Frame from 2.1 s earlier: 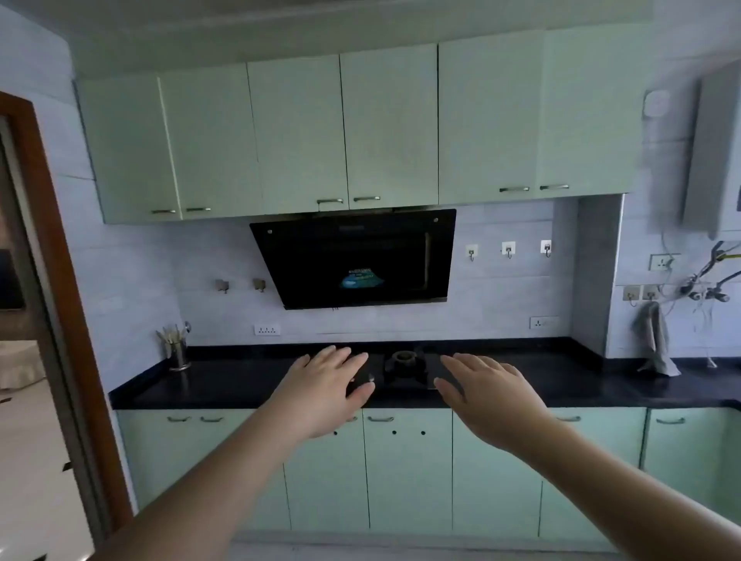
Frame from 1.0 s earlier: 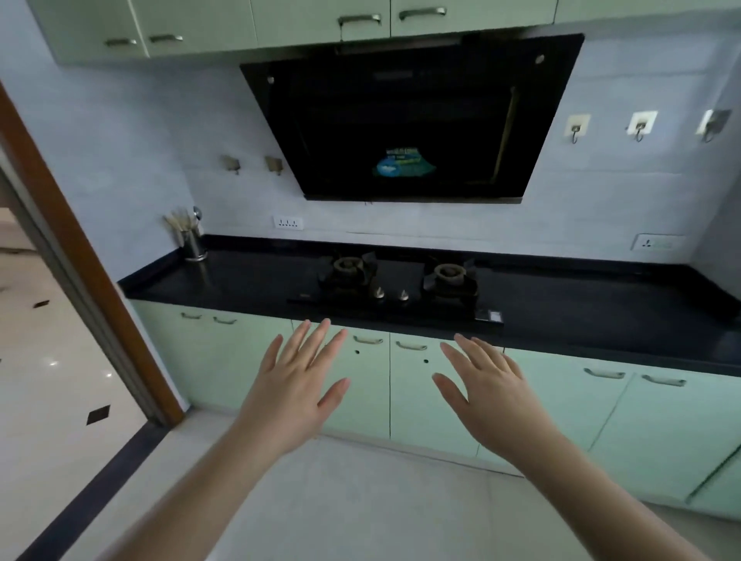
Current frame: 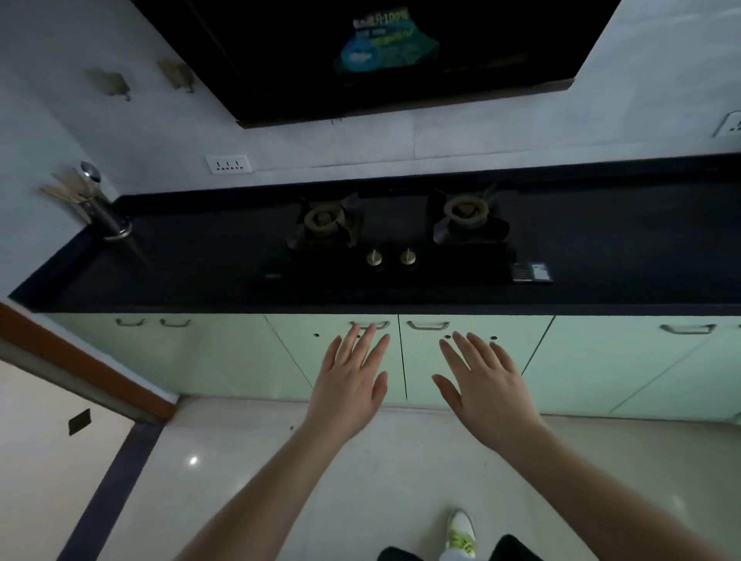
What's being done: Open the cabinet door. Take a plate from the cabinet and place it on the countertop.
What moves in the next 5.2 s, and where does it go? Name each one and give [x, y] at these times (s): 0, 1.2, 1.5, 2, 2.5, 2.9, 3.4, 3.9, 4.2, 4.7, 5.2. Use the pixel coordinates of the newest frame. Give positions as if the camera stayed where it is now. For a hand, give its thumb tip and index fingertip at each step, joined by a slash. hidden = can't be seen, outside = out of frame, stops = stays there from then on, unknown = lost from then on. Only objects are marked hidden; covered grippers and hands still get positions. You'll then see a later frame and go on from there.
light green cabinet door (left-hinged): [336, 359] [336, 359] [342, 363] [344, 362] [328, 373] [321, 369] [312, 375] [311, 379] [309, 380] [282, 397] [257, 396]
light green cabinet door (right-hinged): [463, 361] [463, 361] [478, 358] [478, 360] [504, 378] [503, 394] [533, 405] [558, 414] stops
left hand: [382, 373]/[382, 340] [382, 349]/[377, 326] [382, 343]/[379, 325] [385, 347]/[376, 351] [370, 369]/[351, 395] [363, 381]/[336, 360] [353, 393]/[349, 399] [342, 405]/[341, 404] [339, 411]/[336, 405] [268, 455]/[265, 440] [202, 465]/[207, 439]
right hand: [438, 376]/[449, 353] [400, 344]/[415, 325] [403, 339]/[419, 325] [407, 348]/[421, 352] [434, 392]/[446, 417] [470, 424]/[486, 395] [511, 461]/[533, 441] [574, 483]/[595, 452] [541, 474]/[558, 448] [384, 438]/[395, 409] [302, 431]/[317, 401]

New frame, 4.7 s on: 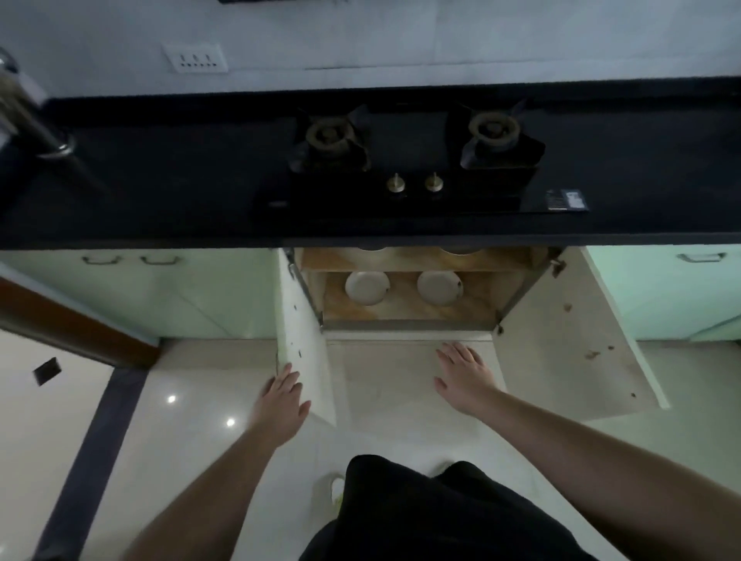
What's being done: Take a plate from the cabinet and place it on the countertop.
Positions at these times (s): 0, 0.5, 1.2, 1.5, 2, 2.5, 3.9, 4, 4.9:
light green cabinet door (left-hinged): [299, 335] [269, 336] [276, 319] stops
white plate with cartoon rim: [370, 248] [370, 248] [370, 248] [370, 248] [370, 248] [370, 248] [370, 242] [369, 243] [370, 276]
left hand: [309, 395]/[299, 380] [236, 409]/[234, 382] [301, 343]/[299, 319] [337, 310]/[332, 293] [364, 281]/[356, 268] [366, 276]/[355, 261] [341, 225]/[349, 231] [341, 226]/[348, 231] [348, 271]/[348, 264]
right hand: [433, 372]/[438, 343] [348, 369]/[357, 338] [374, 334]/[387, 297] [388, 307]/[399, 277] [390, 288]/[397, 266] [388, 276]/[397, 260] [399, 236]/[396, 235] [398, 236]/[395, 236] [406, 270]/[407, 263]

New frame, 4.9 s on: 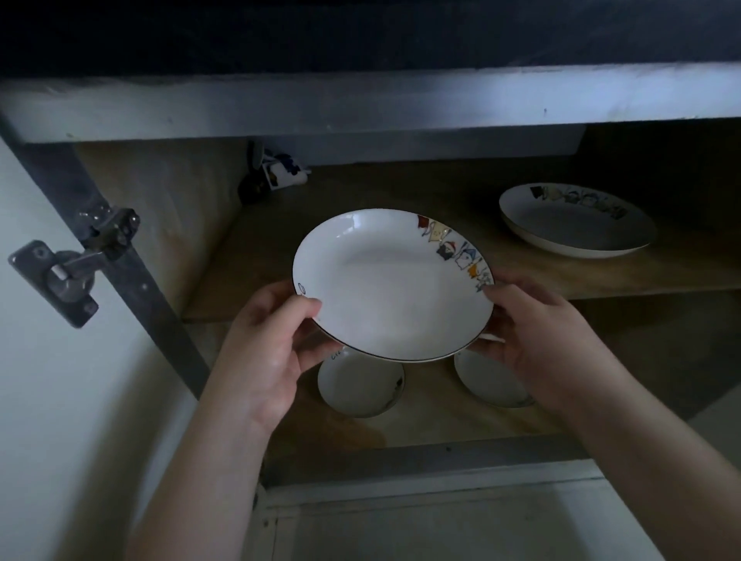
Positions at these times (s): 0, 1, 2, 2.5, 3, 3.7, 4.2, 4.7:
white plate with cartoon rim: [393, 285] [527, 272] hidden hidden hidden hidden hidden hidden
left hand: [313, 300]/[311, 282] [367, 474]/[341, 361] unknown
right hand: [486, 287]/[480, 271] [694, 426]/[632, 336] unknown

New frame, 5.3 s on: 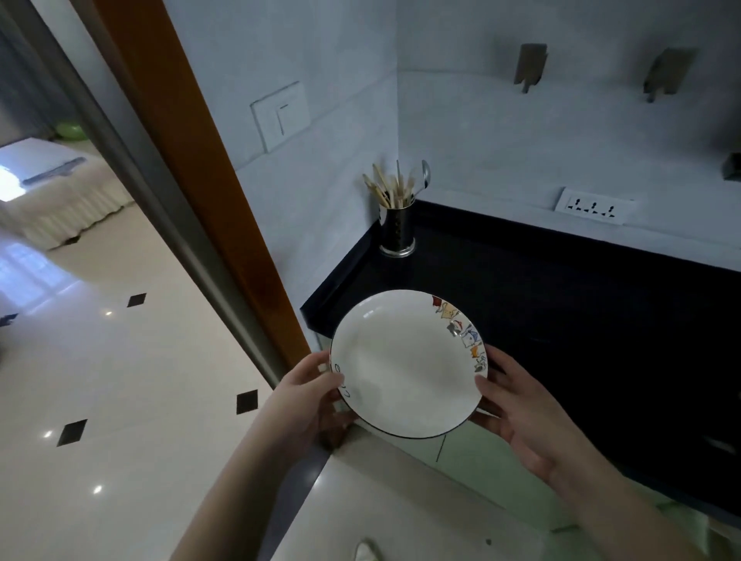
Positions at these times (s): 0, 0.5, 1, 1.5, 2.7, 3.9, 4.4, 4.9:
white plate with cartoon rim: [409, 363] [399, 323] [407, 309] [408, 308] [407, 305] [408, 299] [408, 287] [410, 286]
left hand: [346, 377]/[349, 355] [346, 313]/[350, 298] [371, 295]/[371, 285] [376, 292]/[374, 285] [374, 290]/[378, 281] [372, 285]/[372, 289] [385, 289]/[381, 273] [387, 305]/[392, 285]
right hand: [473, 378]/[471, 346] [438, 330]/[441, 305] [441, 309]/[448, 293] [436, 298]/[446, 288] [436, 302]/[446, 292] [436, 294]/[446, 294] [447, 303]/[449, 299] [425, 318]/[442, 300]

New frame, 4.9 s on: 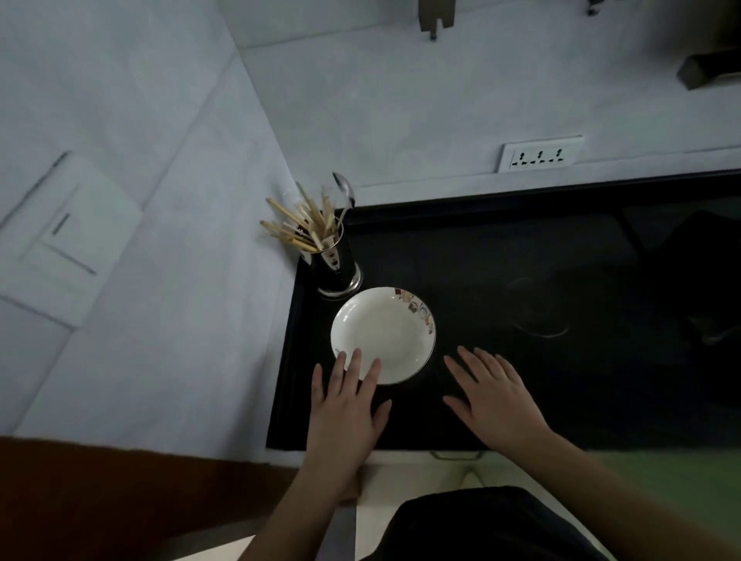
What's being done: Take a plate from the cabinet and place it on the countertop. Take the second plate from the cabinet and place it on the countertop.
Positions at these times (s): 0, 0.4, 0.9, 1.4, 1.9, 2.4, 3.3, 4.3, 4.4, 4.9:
left hand: [388, 401]/[376, 362] [387, 458]/[384, 410] outside/[644, 555] outside outside outside unknown
right hand: [444, 394]/[446, 353] [466, 486]/[481, 446] outside outside outside unknown

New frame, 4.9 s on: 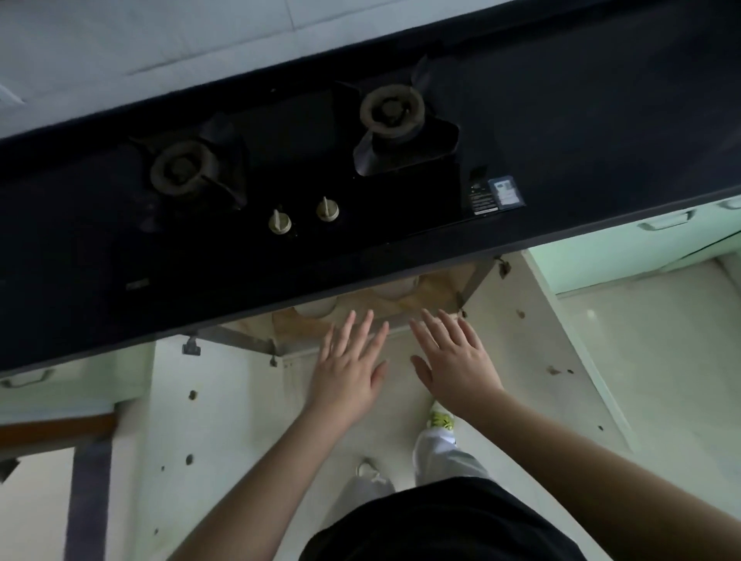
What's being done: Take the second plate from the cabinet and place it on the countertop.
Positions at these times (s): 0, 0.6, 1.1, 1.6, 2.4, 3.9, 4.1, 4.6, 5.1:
white plate with cartoon rim: [384, 262] [384, 262] [384, 262] [384, 262] [384, 262] [383, 257] [381, 258] [375, 272] [371, 275]
left hand: [386, 361]/[382, 321] [363, 373]/[356, 338] [376, 336]/[369, 306] [373, 307]/[370, 289] [372, 298]/[369, 274] [359, 251]/[351, 240] [352, 256]/[343, 241] [344, 270]/[342, 256] [339, 276]/[338, 267]
right hand: [411, 355]/[415, 317] [402, 373]/[404, 339] [395, 332]/[399, 306] [390, 311]/[392, 290] [380, 301]/[385, 281] [419, 258]/[414, 257] [421, 256]/[416, 254] [412, 263]/[407, 257] [408, 264]/[405, 259]

